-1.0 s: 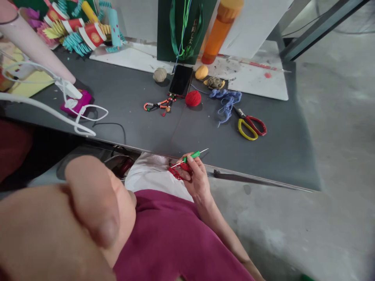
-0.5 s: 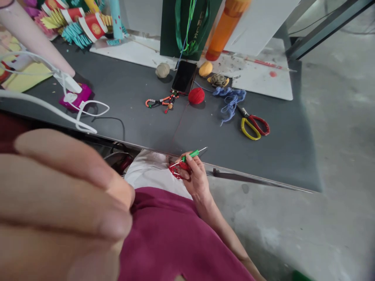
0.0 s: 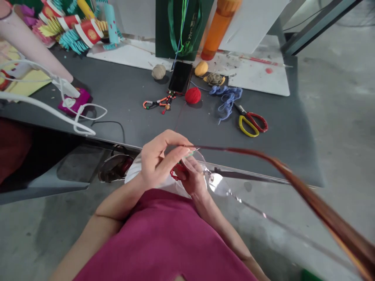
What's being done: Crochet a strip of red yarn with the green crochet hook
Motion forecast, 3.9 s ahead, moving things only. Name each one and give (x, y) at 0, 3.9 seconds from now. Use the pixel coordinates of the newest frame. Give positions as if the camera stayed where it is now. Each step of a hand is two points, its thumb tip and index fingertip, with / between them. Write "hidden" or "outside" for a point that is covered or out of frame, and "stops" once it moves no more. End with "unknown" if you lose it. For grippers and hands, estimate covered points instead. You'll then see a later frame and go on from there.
thin-framed eyeglasses: (220, 178) (153, 127)
left hand: (185, 142)/(186, 147) (184, 134)/(183, 132)

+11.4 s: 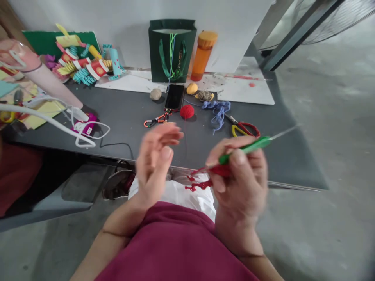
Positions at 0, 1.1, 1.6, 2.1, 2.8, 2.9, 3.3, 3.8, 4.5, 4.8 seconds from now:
green crochet hook: (245, 150) (212, 155) (208, 154) (209, 154) (207, 156) (206, 156) (204, 168) (210, 159) (221, 154) (223, 155)
red crocheted strip: (205, 178) (192, 169) (187, 166) (190, 164) (190, 165) (190, 165) (185, 180) (191, 167) stops
left hand: (170, 146)/(181, 133) (190, 161)/(188, 163) (165, 143)/(164, 148) (162, 164)/(176, 172) (186, 161)/(173, 129) (187, 163)/(172, 129) (186, 163)/(163, 129) (186, 165)/(169, 130) (184, 164)/(175, 132) (182, 165)/(176, 135)
right hand: (230, 149)/(222, 152) (197, 157)/(196, 152) (197, 153)/(195, 152) (202, 152)/(199, 150) (196, 155)/(193, 151) (195, 156)/(193, 152) (188, 162)/(187, 160) (201, 157)/(200, 157) (212, 154)/(208, 157) (213, 155)/(209, 158)

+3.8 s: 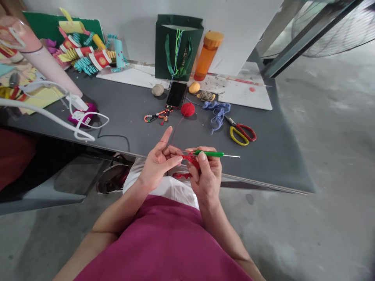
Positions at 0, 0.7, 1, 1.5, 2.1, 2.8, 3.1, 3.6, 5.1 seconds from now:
green crochet hook: (209, 154) (219, 150) (221, 150) (220, 151) (219, 152) (220, 154) (219, 156) (217, 159) (204, 184)
red crocheted strip: (189, 161) (190, 163) (190, 162) (189, 162) (189, 162) (190, 163) (189, 163) (187, 164) (176, 159)
left hand: (184, 158)/(170, 124) (182, 157)/(176, 126) (181, 158)/(176, 129) (178, 156)/(175, 131) (178, 155)/(175, 132) (178, 157)/(174, 131) (177, 158)/(174, 132) (176, 158)/(173, 132) (175, 154)/(164, 127)
right hand: (199, 151)/(198, 152) (210, 148)/(206, 152) (211, 149)/(208, 153) (208, 149)/(205, 154) (206, 150)/(204, 154) (207, 153)/(205, 156) (204, 155)/(202, 157) (202, 158)/(201, 159) (186, 172)/(180, 167)

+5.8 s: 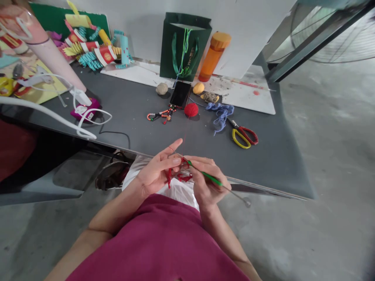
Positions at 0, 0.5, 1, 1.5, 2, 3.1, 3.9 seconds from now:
green crochet hook: (207, 175) (219, 157) (211, 166) (215, 163) (211, 163) (220, 160) (207, 170)
red crocheted strip: (178, 170) (185, 167) (189, 167) (188, 166) (188, 165) (184, 169) (184, 168)
left hand: (183, 159)/(185, 141) (180, 160)/(181, 138) (185, 162)/(180, 132) (184, 162)/(183, 134) (183, 161)/(176, 128) (182, 163)/(183, 142) (184, 162)/(181, 138)
right hand: (189, 168)/(190, 165) (207, 157)/(204, 157) (198, 164)/(197, 164) (200, 160)/(198, 160) (197, 161)/(196, 160) (210, 158)/(205, 159) (192, 165)/(192, 163)

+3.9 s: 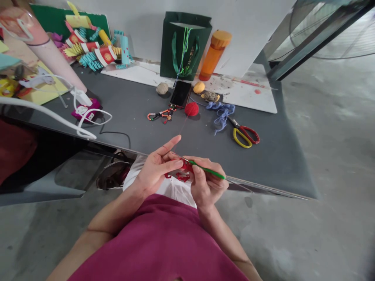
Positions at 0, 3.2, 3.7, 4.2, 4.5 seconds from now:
green crochet hook: (207, 170) (189, 151) (190, 151) (186, 149) (192, 150)
red crocheted strip: (185, 168) (161, 158) (162, 158) (161, 157) (168, 156)
left hand: (184, 162)/(181, 138) (165, 142)/(168, 128) (165, 142)/(167, 128) (164, 140)/(162, 126) (171, 141)/(168, 129)

